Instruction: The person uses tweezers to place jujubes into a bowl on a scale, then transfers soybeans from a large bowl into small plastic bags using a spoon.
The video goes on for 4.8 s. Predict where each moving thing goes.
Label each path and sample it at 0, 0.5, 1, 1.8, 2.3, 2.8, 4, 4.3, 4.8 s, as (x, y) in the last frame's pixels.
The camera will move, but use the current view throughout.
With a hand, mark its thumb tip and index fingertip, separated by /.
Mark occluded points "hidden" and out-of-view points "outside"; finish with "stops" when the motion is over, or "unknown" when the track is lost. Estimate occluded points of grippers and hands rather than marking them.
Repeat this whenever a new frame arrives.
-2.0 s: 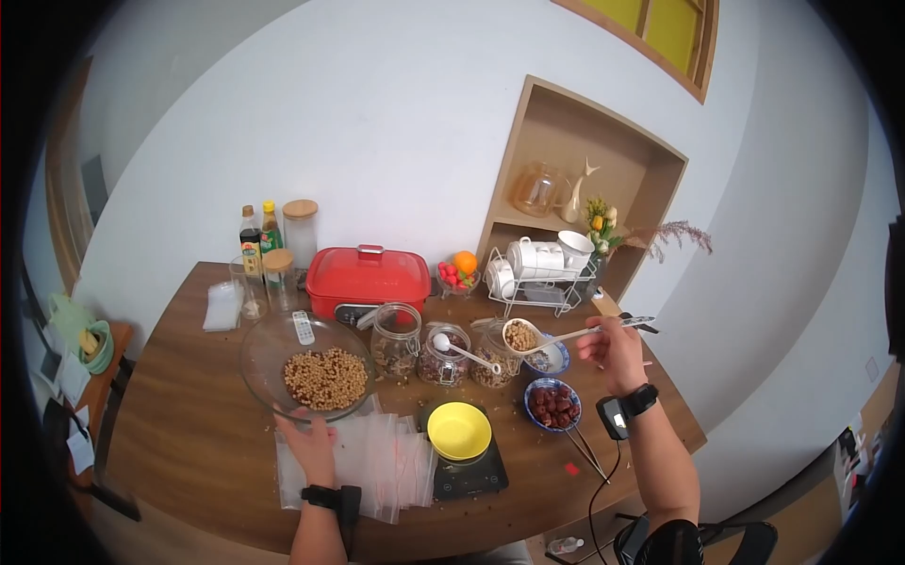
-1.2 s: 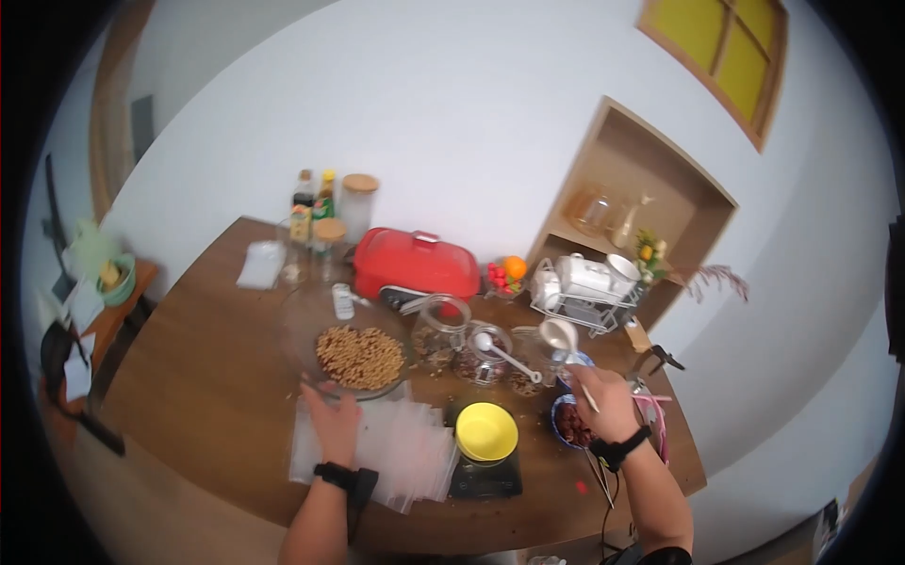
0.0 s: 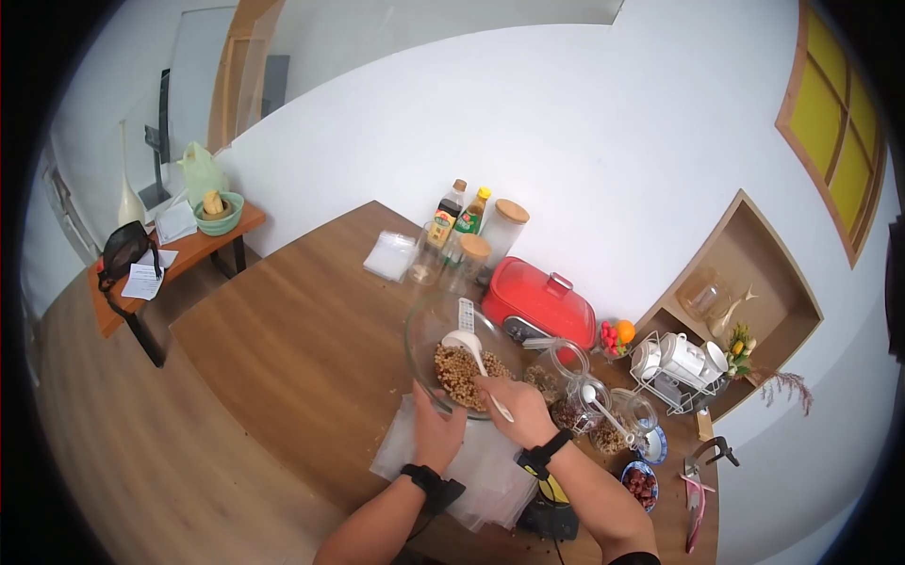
white ladle with patterned handle: (477, 364) (514, 350) (522, 387) (527, 367) (690, 423) (689, 427) (521, 367) (513, 358) (519, 394)
right hand: (485, 396)/(479, 381) (517, 371)/(516, 356) (536, 396)/(529, 394) (580, 361)/(560, 362) (733, 424)/(717, 424) (722, 428)/(709, 426) (522, 394)/(521, 378) (514, 385)/(509, 368) (544, 398)/(529, 397)

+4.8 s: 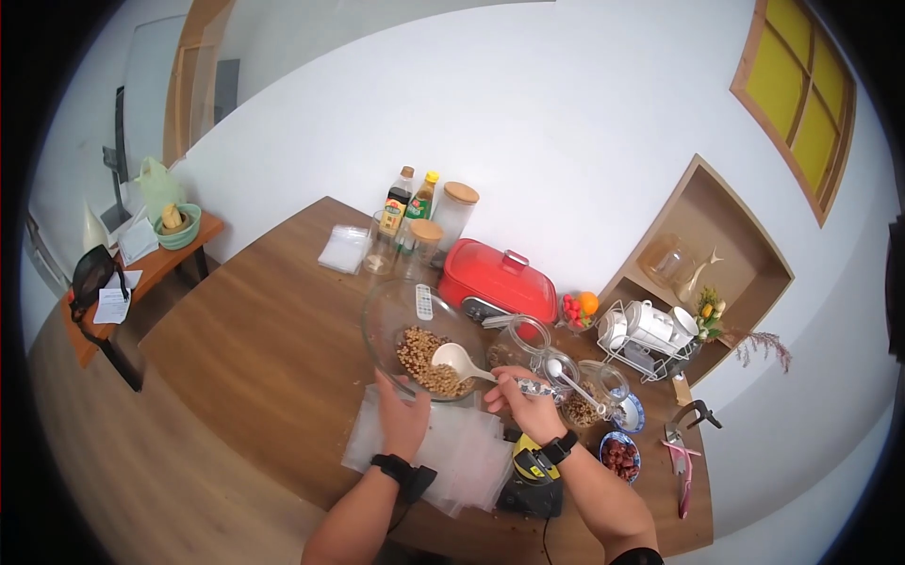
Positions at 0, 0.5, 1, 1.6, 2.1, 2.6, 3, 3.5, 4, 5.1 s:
white ladle with patterned handle: (479, 373) (463, 372) (517, 377) (541, 391) (539, 398) (534, 402) (542, 400) (573, 394) (652, 388) (485, 357)
right hand: (504, 375)/(490, 376) (508, 363)/(492, 363) (576, 371)/(558, 373) (598, 387)/(581, 388) (592, 393)/(576, 394) (583, 397)/(568, 399) (590, 396)/(575, 397) (628, 393)/(612, 392) (692, 392)/(680, 390) (495, 385)/(492, 372)

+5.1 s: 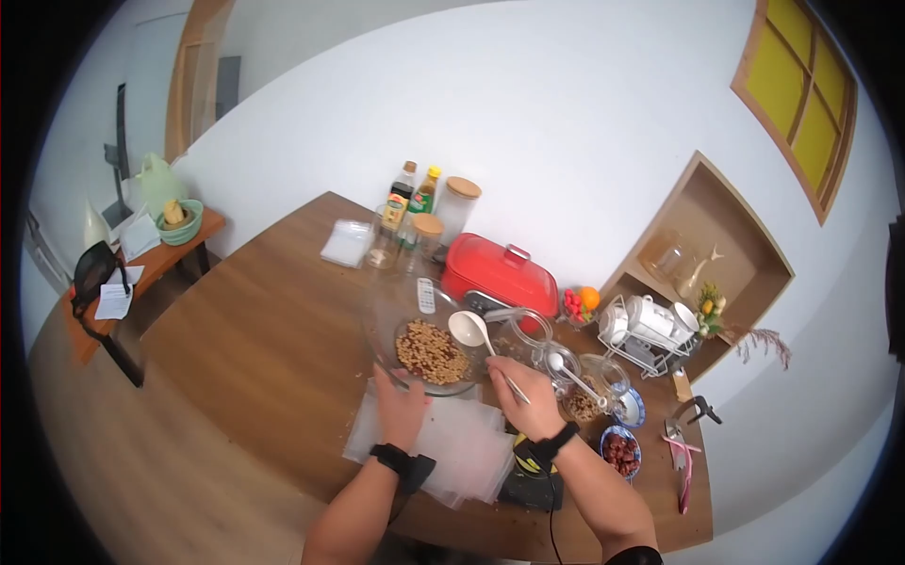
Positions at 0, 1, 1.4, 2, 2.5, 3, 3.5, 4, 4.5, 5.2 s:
white ladle with patterned handle: (486, 347) (464, 327) (470, 353) (451, 341) (623, 352) (646, 381) (538, 346) (473, 361) (463, 331) (458, 339)
right hand: (496, 376)/(493, 363) (477, 356)/(471, 343) (483, 366)/(480, 357) (497, 332)/(482, 335) (671, 350)/(652, 352) (665, 390)/(658, 386) (557, 380)/(553, 366) (483, 369)/(483, 360) (468, 353)/(466, 340) (502, 331)/(489, 334)

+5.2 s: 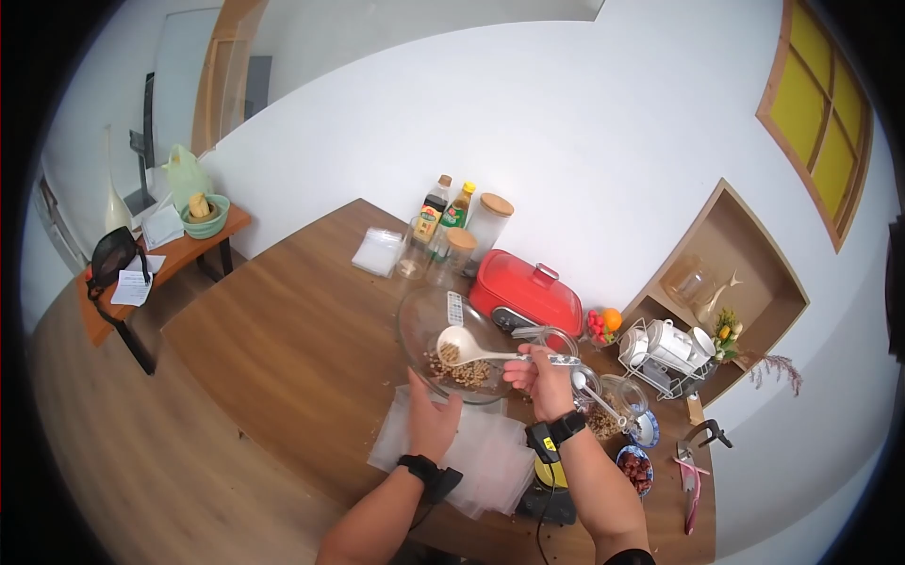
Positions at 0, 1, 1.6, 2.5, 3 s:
white ladle with patterned handle: (491, 355) (472, 361) (549, 362) (683, 403) (661, 415)
left hand: (456, 397)/(411, 366) (457, 395)/(411, 366) (450, 395)/(412, 367) (447, 390)/(431, 371) (449, 386)/(435, 371)
right hand: (534, 348)/(521, 350) (516, 353)/(501, 356) (595, 359)/(577, 358) (711, 405)/(700, 404) (665, 433)/(661, 427)

